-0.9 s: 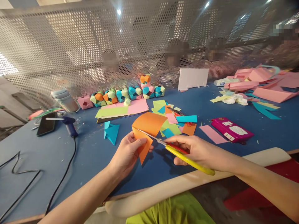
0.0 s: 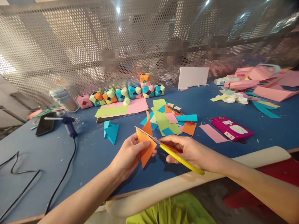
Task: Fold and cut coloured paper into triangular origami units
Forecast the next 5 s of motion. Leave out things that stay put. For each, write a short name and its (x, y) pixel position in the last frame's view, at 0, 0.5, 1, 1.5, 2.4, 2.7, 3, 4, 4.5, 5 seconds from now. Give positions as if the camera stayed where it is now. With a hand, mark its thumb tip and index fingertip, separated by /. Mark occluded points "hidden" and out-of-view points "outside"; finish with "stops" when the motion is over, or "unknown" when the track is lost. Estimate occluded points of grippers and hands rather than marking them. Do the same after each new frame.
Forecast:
scissors with yellow and red handles: (166, 147) (182, 140) (187, 137) (182, 136) stops
folded orange paper triangle: (146, 147) (122, 129) (120, 142) (112, 143) stops
orange paper piece: hidden (154, 136) (154, 136) (155, 139) (153, 129) (153, 133) (151, 127) (162, 144) (158, 151) (158, 152)
left hand: (154, 142)/(152, 138) (128, 132)/(124, 122) (149, 141)/(146, 138) (145, 142)/(149, 133) (134, 124)/(140, 127) (140, 127)/(144, 130) (141, 131)/(141, 131) (143, 139)/(146, 139) (138, 140)/(143, 141) (137, 141)/(142, 141)
right hand: (163, 160)/(156, 146) (176, 151)/(171, 135) (186, 136)/(185, 131) (154, 127)/(147, 119) (158, 120)/(156, 114) (156, 121)/(155, 116) (156, 113)/(155, 116) (155, 129)/(154, 132) (157, 145)/(150, 147) (158, 149)/(151, 150)

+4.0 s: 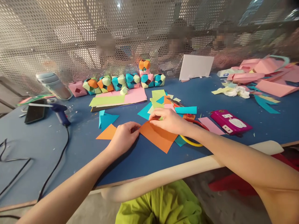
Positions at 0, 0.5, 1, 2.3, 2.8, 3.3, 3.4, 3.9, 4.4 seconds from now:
orange paper piece: (158, 135) (154, 142) (154, 143) (152, 143) (148, 139) (155, 141) (156, 142) stops
left hand: (139, 130)/(143, 130) (134, 131)/(139, 132) (133, 131)/(138, 132) (136, 131)/(138, 134) (131, 127)/(135, 128) (149, 140)/(146, 142) (151, 142)/(145, 142) stops
right hand: (152, 120)/(151, 123) (153, 136)/(146, 138) (154, 140)/(147, 141) (154, 143)/(147, 144) (152, 147)/(149, 145) (158, 152)/(152, 144) (163, 153)/(156, 144) (146, 143)/(138, 131) (159, 160)/(156, 130)

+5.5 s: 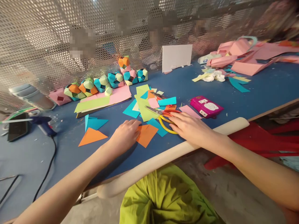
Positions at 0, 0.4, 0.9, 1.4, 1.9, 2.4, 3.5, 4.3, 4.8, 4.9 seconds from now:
scissors with yellow and red handles: (164, 116) (165, 117) (178, 123) (168, 132) (165, 130) (164, 130) (159, 129) (156, 129) (162, 119) (161, 119)
orange paper piece: (146, 134) (144, 130) (131, 114) (130, 116) (131, 117) (131, 118) (135, 123) (137, 129) (135, 127) (134, 126)
small orange paper strip: hidden hidden hidden hidden hidden hidden hidden (143, 109) (140, 143) (140, 143)
left hand: (136, 130)/(139, 127) (139, 128)/(137, 130) (129, 114)/(124, 115) (127, 116)/(124, 116) (130, 116)/(125, 118) (129, 117)/(124, 118) (134, 119)/(130, 121) (138, 121)/(135, 121) (135, 121)/(131, 121) (135, 119)/(130, 121)
right hand: (171, 124)/(166, 119) (174, 121)/(170, 114) (173, 131)/(166, 115) (164, 144)/(157, 128) (162, 143)/(154, 127) (160, 142)/(154, 128) (157, 143)/(151, 125) (152, 140)/(149, 129) (164, 124)/(160, 116) (164, 120)/(161, 117)

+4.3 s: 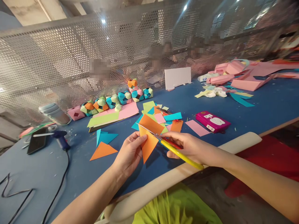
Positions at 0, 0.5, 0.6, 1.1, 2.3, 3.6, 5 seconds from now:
scissors with yellow and red handles: (167, 144) (171, 134) (169, 133) (169, 140) stops
folded orange paper triangle: (103, 151) (103, 151) (103, 151) (103, 151) (103, 151) (97, 148) (89, 149)
orange paper piece: (148, 143) (146, 141) (145, 141) (141, 138) (99, 130) (96, 141) (92, 144)
small orange paper strip: (152, 124) (150, 158) (150, 158) (150, 158) (150, 158) (189, 130) (192, 130)
left hand: (149, 135)/(146, 135) (146, 135)/(142, 136) (146, 133)/(141, 135) (140, 129)/(139, 132) (104, 133)/(107, 131) (96, 146)/(97, 137) (136, 129)/(135, 134)
right hand: (163, 155)/(159, 143) (173, 138)/(168, 130) (173, 135)/(170, 132) (146, 135)/(152, 139) unknown

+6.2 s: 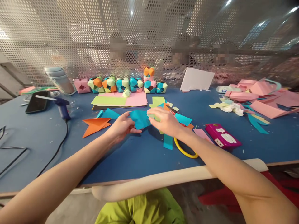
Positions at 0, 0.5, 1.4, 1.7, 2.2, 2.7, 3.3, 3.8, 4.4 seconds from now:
long turquoise paper sheet: (140, 119) (144, 126) (141, 109) (123, 88) (139, 107) (145, 126) (146, 138) (155, 146) (160, 148)
left hand: (139, 123)/(138, 116) (135, 128)/(137, 128) (120, 108)/(120, 101) (107, 98)/(108, 90) (125, 116)/(124, 108) (125, 127)/(120, 120) (121, 130)/(120, 128) (132, 132)/(135, 129) (129, 136)/(133, 135)
right hand: (149, 119)/(145, 117) (154, 123)/(146, 117) (155, 105)/(155, 107) (152, 108)/(152, 110) (157, 104)/(153, 106) (151, 121)/(152, 119) (148, 130)/(149, 132) (142, 128)/(141, 123) (147, 134)/(142, 136)

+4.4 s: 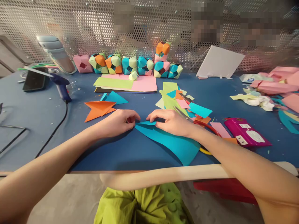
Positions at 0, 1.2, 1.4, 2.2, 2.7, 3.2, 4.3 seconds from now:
long turquoise paper sheet: (172, 141) (173, 147) (173, 148) (173, 147) (173, 148) (173, 148) (154, 128)
left hand: (135, 123)/(140, 122) (133, 125)/(135, 126) (134, 125)/(135, 126) (136, 123)/(135, 125) (138, 124)/(136, 127) (137, 124)/(136, 127) (161, 164)/(155, 136)
right hand: (156, 123)/(151, 125) (154, 134)/(150, 136) (155, 134)/(150, 136) (155, 134)/(150, 136) (154, 134)/(151, 137) (154, 133)/(153, 136) (157, 148)/(161, 147)

